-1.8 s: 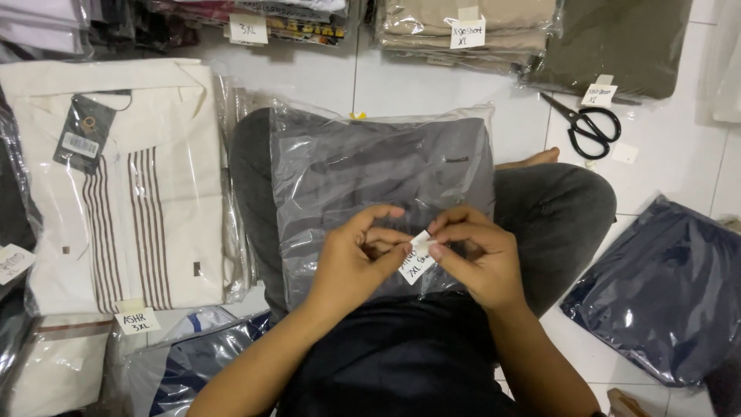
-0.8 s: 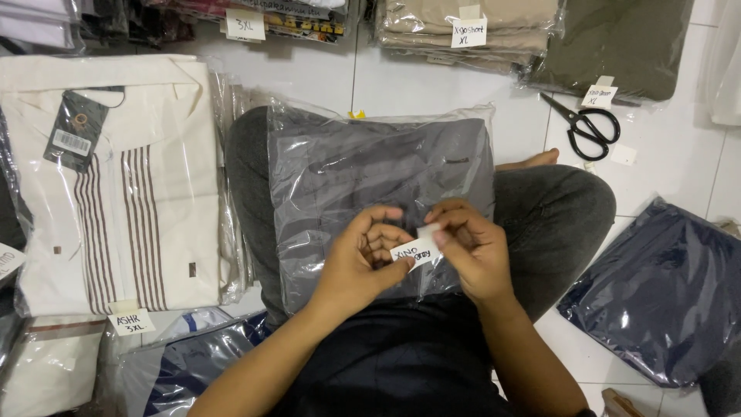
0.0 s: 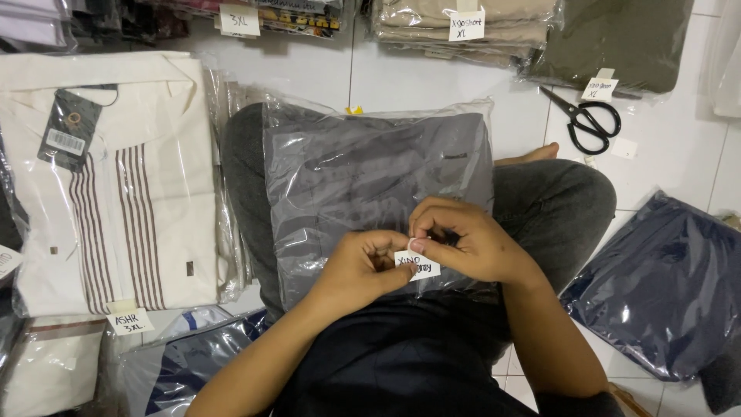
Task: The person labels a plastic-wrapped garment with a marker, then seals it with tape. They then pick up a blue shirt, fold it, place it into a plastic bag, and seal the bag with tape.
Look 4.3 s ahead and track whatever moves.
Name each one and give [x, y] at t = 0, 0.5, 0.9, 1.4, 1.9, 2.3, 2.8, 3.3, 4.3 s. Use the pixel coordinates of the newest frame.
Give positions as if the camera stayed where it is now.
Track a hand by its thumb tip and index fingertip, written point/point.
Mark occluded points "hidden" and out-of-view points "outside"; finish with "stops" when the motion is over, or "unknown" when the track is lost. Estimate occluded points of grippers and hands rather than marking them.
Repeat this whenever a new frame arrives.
gray garment in plastic wrap: [377, 199] [377, 199] [377, 199] [377, 199] [377, 199] [382, 210] [385, 209] [503, 257] [503, 264]
small handwritten paper label with tape: [417, 263] [418, 264] [415, 260] [413, 256] [450, 236] [519, 208] [577, 220] [655, 310] [595, 326]
left hand: [409, 271]/[414, 254] [405, 255]/[413, 249] [401, 250]/[413, 247] [404, 244]/[409, 241] [389, 242]/[380, 206] [305, 202]/[276, 180] [301, 236]/[311, 183] [428, 240]/[438, 194] [432, 234]/[427, 194]
right hand: [412, 240]/[421, 248] [412, 240]/[419, 241] [422, 251]/[429, 199] [424, 250]/[438, 200] [471, 222]/[491, 194] [539, 201]/[563, 177] [599, 214]/[621, 180] [660, 302]/[720, 249] [630, 301]/[646, 263]

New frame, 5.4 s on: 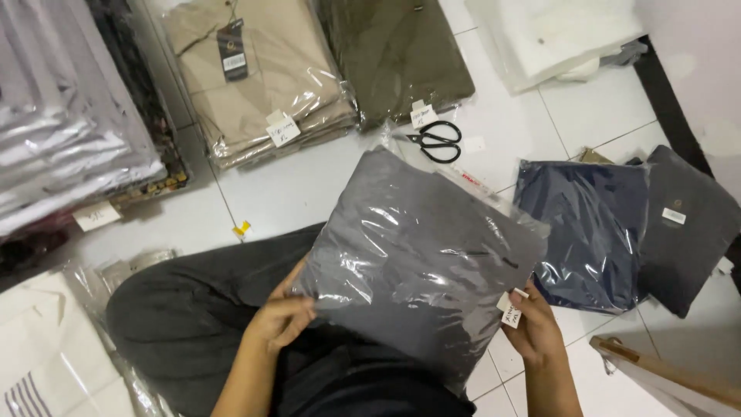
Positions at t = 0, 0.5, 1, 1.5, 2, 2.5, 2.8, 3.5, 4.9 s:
gray garment in plastic wrap: [417, 261] [455, 227] [462, 51] [402, 32] [399, 42] [400, 50] stops
small handwritten paper label with tape: [512, 308] [519, 296] [503, 125] [442, 97] [435, 101] stops
folded navy blue garment: [582, 234] [582, 234] [582, 234] [582, 234] [582, 234] [582, 234] [582, 234] [594, 246] [407, 246]
clear plastic bag: [582, 234] [582, 234] [582, 234] [582, 234] [582, 234] [582, 234] [582, 234] [594, 246] [407, 246]
left hand: [311, 307]/[320, 256] [357, 191]/[362, 189] [383, 4]/outside [389, 117]/[387, 78] [380, 123]/[387, 94] [391, 226]/[390, 205] [387, 229]/[387, 213] [388, 225]/[387, 211] [354, 218]/[338, 184]
right hand: [515, 298]/[508, 276] [528, 278]/[524, 267] [521, 96]/[512, 99] [479, 67]/[460, 85] [477, 92]/[489, 93] [475, 253]/[465, 240] [518, 294]/[523, 295] [570, 280]/[581, 286] [471, 272]/[497, 246]

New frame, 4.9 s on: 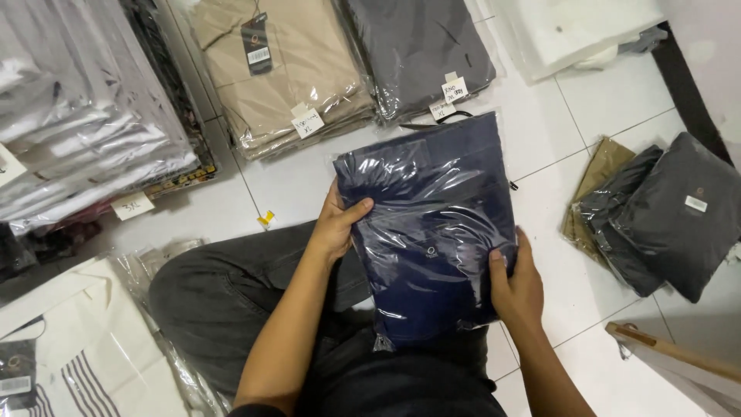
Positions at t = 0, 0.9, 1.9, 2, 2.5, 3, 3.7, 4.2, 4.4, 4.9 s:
folded navy blue garment: [428, 229] [432, 233] [427, 244] [413, 242] [433, 235] [414, 263] [398, 295] [407, 290] stops
clear plastic bag: [428, 229] [432, 233] [427, 244] [413, 242] [433, 235] [414, 263] [398, 295] [407, 290] stops
left hand: [374, 203]/[357, 171] [361, 193]/[374, 193] [341, 212]/[351, 207] [319, 217]/[333, 208] [316, 262]/[318, 230] [321, 270]/[324, 255] [306, 379]/[310, 306] [337, 342]/[334, 286] [342, 330]/[341, 299] [254, 341]/[276, 290]
right hand: [493, 254]/[519, 227] [498, 250]/[516, 226] [431, 386]/[436, 329] [459, 309]/[463, 294] [529, 261]/[523, 237] [521, 250]/[511, 236] [506, 268]/[505, 243] [499, 269]/[485, 257] [502, 271]/[497, 255] [514, 274]/[501, 265]

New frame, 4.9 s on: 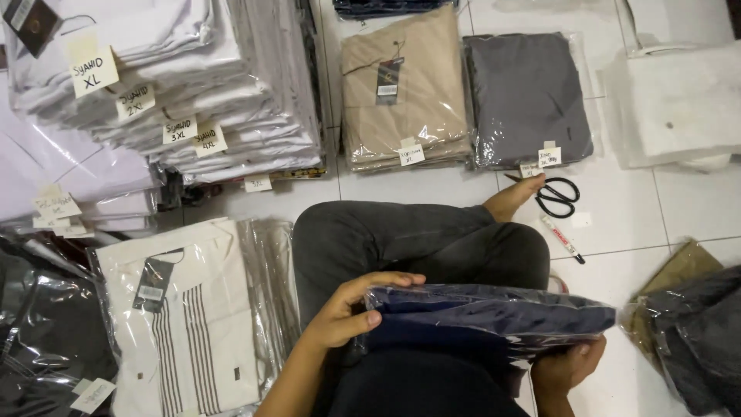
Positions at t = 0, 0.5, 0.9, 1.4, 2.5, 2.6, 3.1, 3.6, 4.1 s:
folded navy blue garment: [480, 322] [471, 303] [462, 296] [481, 295] [471, 279] [473, 277] stops
clear plastic bag: [480, 322] [494, 286] [519, 276] [507, 287] [477, 278] [477, 276] [477, 273] stops
left hand: [383, 316]/[406, 284] [376, 257]/[395, 251] [341, 243]/[366, 239] [381, 256]/[394, 225] [387, 233]/[376, 236] [400, 256]/[376, 249] [376, 255]/[376, 255] [402, 264]/[397, 267] [383, 253]/[391, 244]
right hand: [588, 345]/[573, 333] [573, 327]/[574, 308] [578, 312]/[580, 294] [582, 298]/[580, 280] [561, 272]/[555, 266] [565, 275]/[558, 267] [572, 281]/[561, 275] [567, 280]/[554, 275] [566, 277]/[553, 272]

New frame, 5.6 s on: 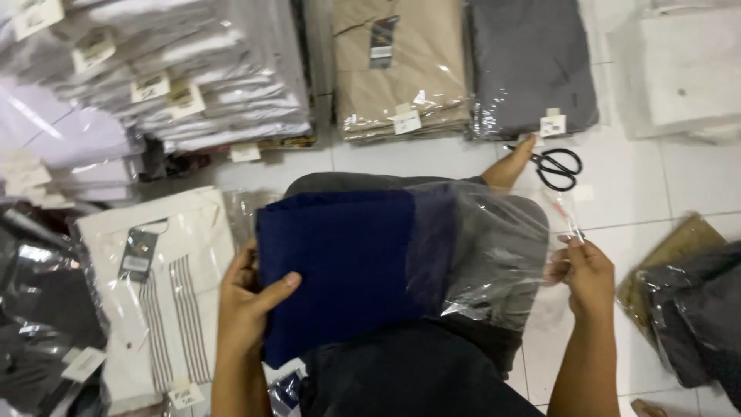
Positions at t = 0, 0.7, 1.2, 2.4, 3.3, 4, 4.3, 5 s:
folded navy blue garment: [351, 266] [316, 280] [382, 276] [390, 228] [389, 226] [381, 221] stops
clear plastic bag: [492, 255] [452, 287] stops
left hand: [296, 281]/[272, 234] [251, 314]/[257, 285] [336, 269]/[346, 255] [323, 295]/[306, 238] [324, 297]/[287, 234] [319, 287]/[289, 235] stops
right hand: [574, 242]/[563, 240] [446, 291]/[446, 263] [420, 306]/[425, 234] [376, 275]/[371, 272] [339, 249]/[336, 265] [339, 257]/[343, 251] [336, 253]/[339, 255] [338, 256]/[339, 257]

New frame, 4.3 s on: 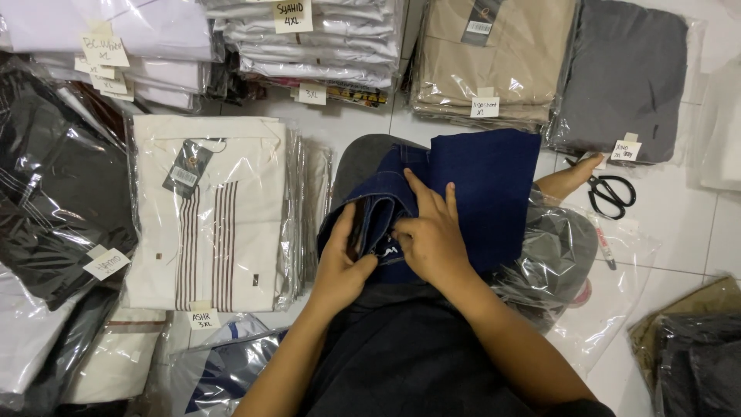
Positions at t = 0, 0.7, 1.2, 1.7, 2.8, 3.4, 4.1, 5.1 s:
folded navy blue garment: [446, 206] [442, 205] [420, 213] [418, 215] [391, 264] [658, 286] [711, 379] [685, 354]
clear plastic bag: [575, 272] [575, 272] [575, 272] [575, 272] [575, 272] [575, 272] [572, 262] [621, 132]
left hand: [373, 258]/[352, 202] [374, 260]/[353, 203] [299, 217]/[289, 190] [328, 220]/[313, 193] [331, 315]/[330, 291] [441, 211]/[419, 179] [448, 238]/[435, 213] [377, 129]/[371, 125]
right hand: [391, 229]/[393, 232] [392, 232]/[392, 233] [506, 215]/[567, 196] [499, 227]/[528, 206] [447, 305]/[433, 154] [740, 374]/[739, 402] outside [597, 335]/[596, 324]

